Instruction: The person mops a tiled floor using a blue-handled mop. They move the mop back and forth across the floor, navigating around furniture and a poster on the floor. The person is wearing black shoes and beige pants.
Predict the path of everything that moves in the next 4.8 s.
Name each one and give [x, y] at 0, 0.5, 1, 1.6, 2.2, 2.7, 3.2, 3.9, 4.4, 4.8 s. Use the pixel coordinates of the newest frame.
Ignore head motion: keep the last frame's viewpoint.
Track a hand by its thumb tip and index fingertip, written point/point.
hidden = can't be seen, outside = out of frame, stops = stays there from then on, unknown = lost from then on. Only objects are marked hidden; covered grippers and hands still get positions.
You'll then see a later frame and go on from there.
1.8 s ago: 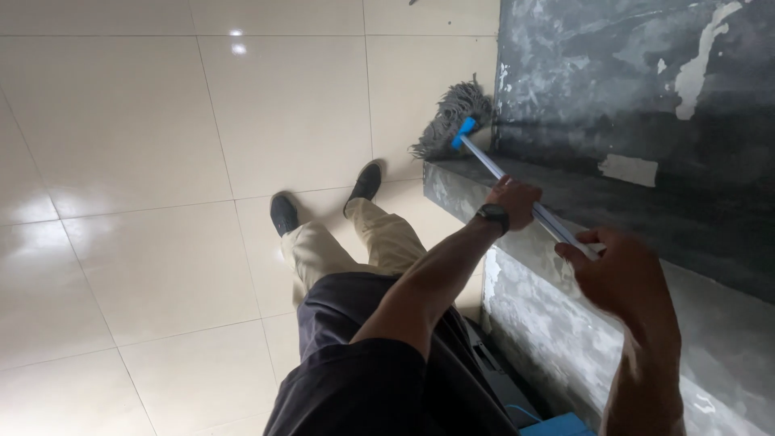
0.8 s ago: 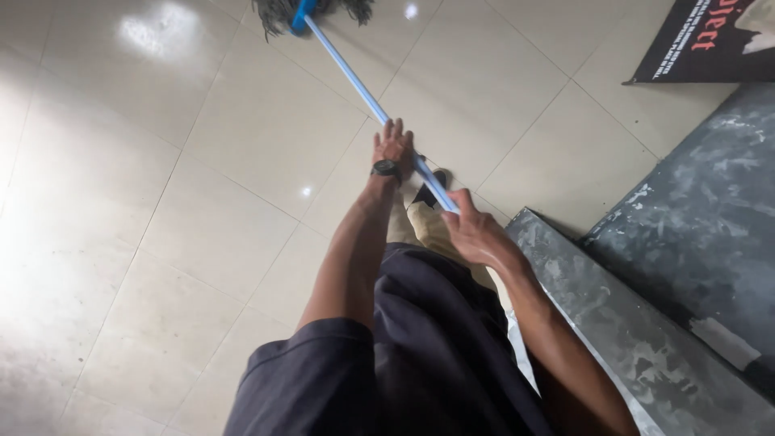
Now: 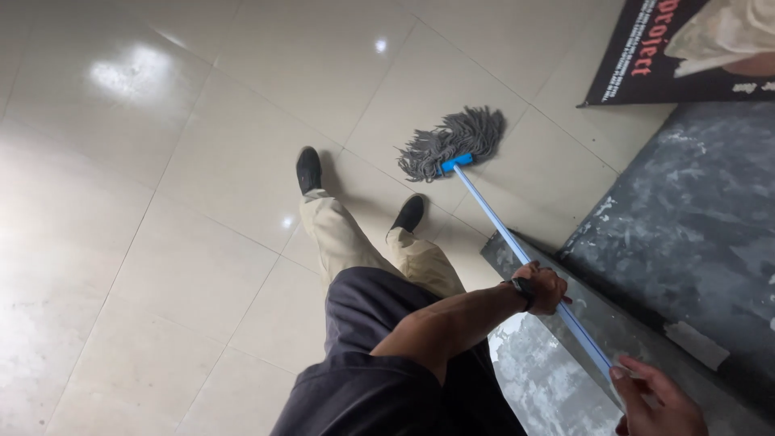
blue-handled string mop: [501, 228] [197, 78] [178, 85] [324, 174] outside outside outside outside [48, 9] outside
left hand: [560, 302]/[555, 294] [299, 139]/[295, 128] [300, 159]/[301, 137] [388, 246]/[388, 247] outside outside outside [48, 6]/outside [128, 86]/[141, 93] outside
right hand: [612, 367]/[614, 358] [264, 174]/[287, 156] [251, 181]/[281, 166] [414, 295]/[417, 290] outside outside outside outside unknown

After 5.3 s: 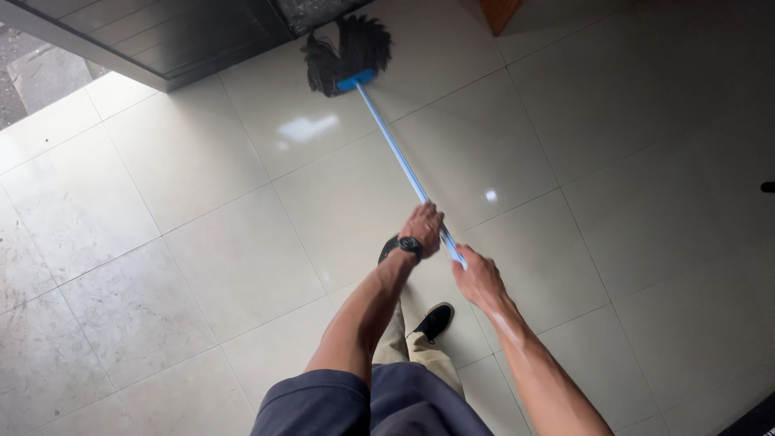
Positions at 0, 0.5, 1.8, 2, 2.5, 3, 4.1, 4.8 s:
blue-handled string mop: [397, 151] [443, 280] [495, 434] [479, 413] [327, 183] [341, 226] outside [244, 271]
left hand: [432, 236]/[443, 215] [495, 389]/[488, 377] outside outside [365, 245]/[375, 235] [383, 322]/[384, 306] outside [291, 355]/[290, 307]

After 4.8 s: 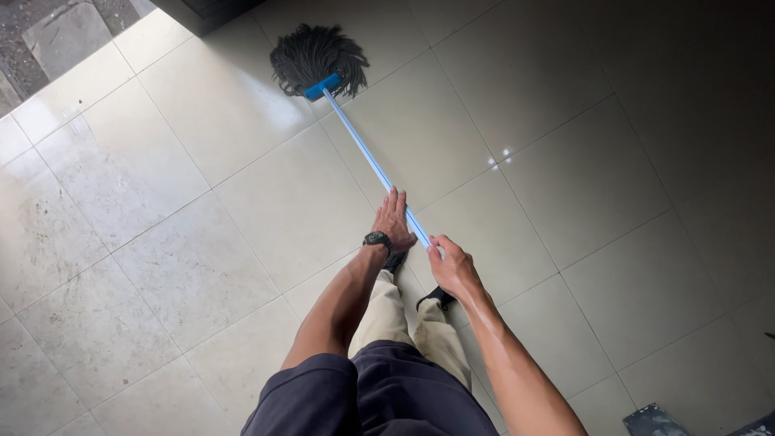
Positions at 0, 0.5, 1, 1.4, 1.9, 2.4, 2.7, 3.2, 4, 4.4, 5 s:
blue-handled string mop: [366, 151] [330, 129] [292, 105] [392, 269] [416, 314] [463, 311] [523, 374] [492, 266] [665, 389] [652, 314] outside
left hand: [417, 240]/[405, 196] [429, 310]/[425, 273] [359, 293]/[338, 265] [445, 360]/[454, 313] [444, 374]/[442, 370] [486, 421]/[490, 411] outside [491, 334]/[486, 333] outside [635, 390]/[630, 379] outside

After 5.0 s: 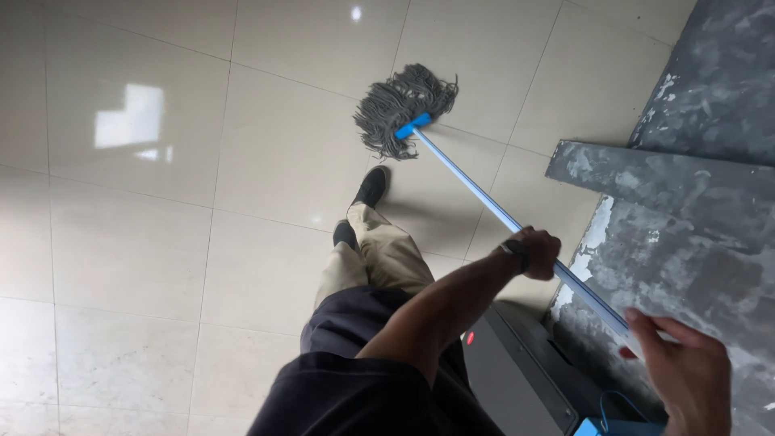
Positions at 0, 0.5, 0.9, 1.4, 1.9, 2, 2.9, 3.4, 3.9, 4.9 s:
blue-handled string mop: [476, 190] [253, 219] [348, 214] [568, 123] [533, 217] [494, 233] [583, 275] [658, 230] [520, 266] [645, 320]
left hand: [545, 270]/[548, 260] [341, 239]/[339, 232] [427, 236]/[435, 228] [617, 203]/[605, 199] [577, 269]/[570, 265] [540, 275]/[532, 276] [612, 326]/[613, 319] [643, 285]/[637, 277] [548, 287]/[549, 279] [716, 383]/[703, 364]
right hand: [624, 313]/[622, 331] [362, 304]/[365, 304] [493, 302]/[484, 295] [691, 264]/[672, 258] [653, 358]/[645, 357] [612, 371]/[607, 367] [729, 426]/[705, 401] [715, 369]/[711, 360] [650, 371]/[644, 363] outside

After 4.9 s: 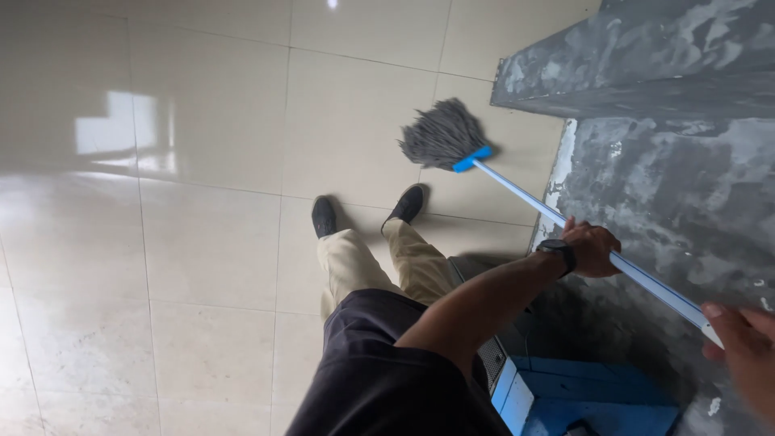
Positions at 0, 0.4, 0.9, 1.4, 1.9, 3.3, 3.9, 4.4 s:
blue-handled string mop: [535, 203] [520, 224] [236, 178] [173, 217] [427, 265] [540, 236] [627, 253] [530, 291]
left hand: [624, 269]/[619, 254] [586, 282]/[583, 265] [332, 185]/[338, 178] [284, 220]/[280, 220] [521, 293]/[517, 268] [618, 287]/[602, 286] [705, 327]/[658, 305] [596, 329]/[590, 312]
right hand: [707, 304]/[703, 303] [652, 330]/[655, 334] [288, 278]/[299, 262] [259, 308]/[268, 291] [558, 351]/[574, 355] [691, 385]/[681, 378] outside [748, 413]/outside

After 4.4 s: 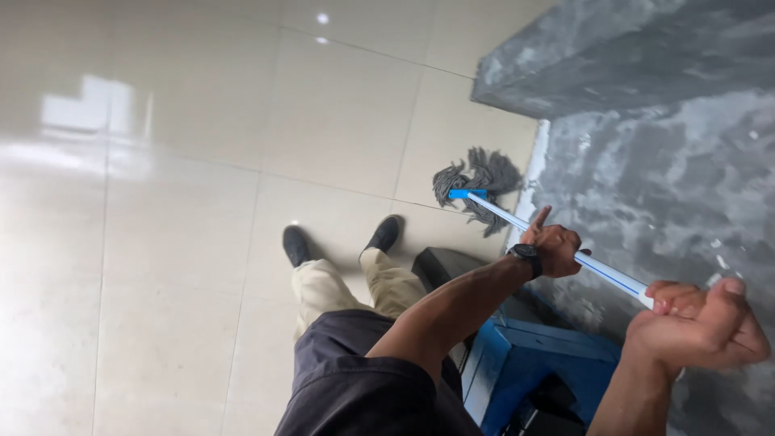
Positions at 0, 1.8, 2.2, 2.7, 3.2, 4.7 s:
blue-handled string mop: [516, 222] [192, 255] outside outside [7, 206] outside
left hand: [576, 266]/[570, 256] [317, 300]/[313, 274] [138, 244]/[151, 230] [36, 207]/[63, 204] [138, 236]/[151, 225] outside
right hand: [724, 282]/[680, 325] [303, 327]/[316, 305] [38, 299]/[58, 277] outside outside/[34, 260] outside

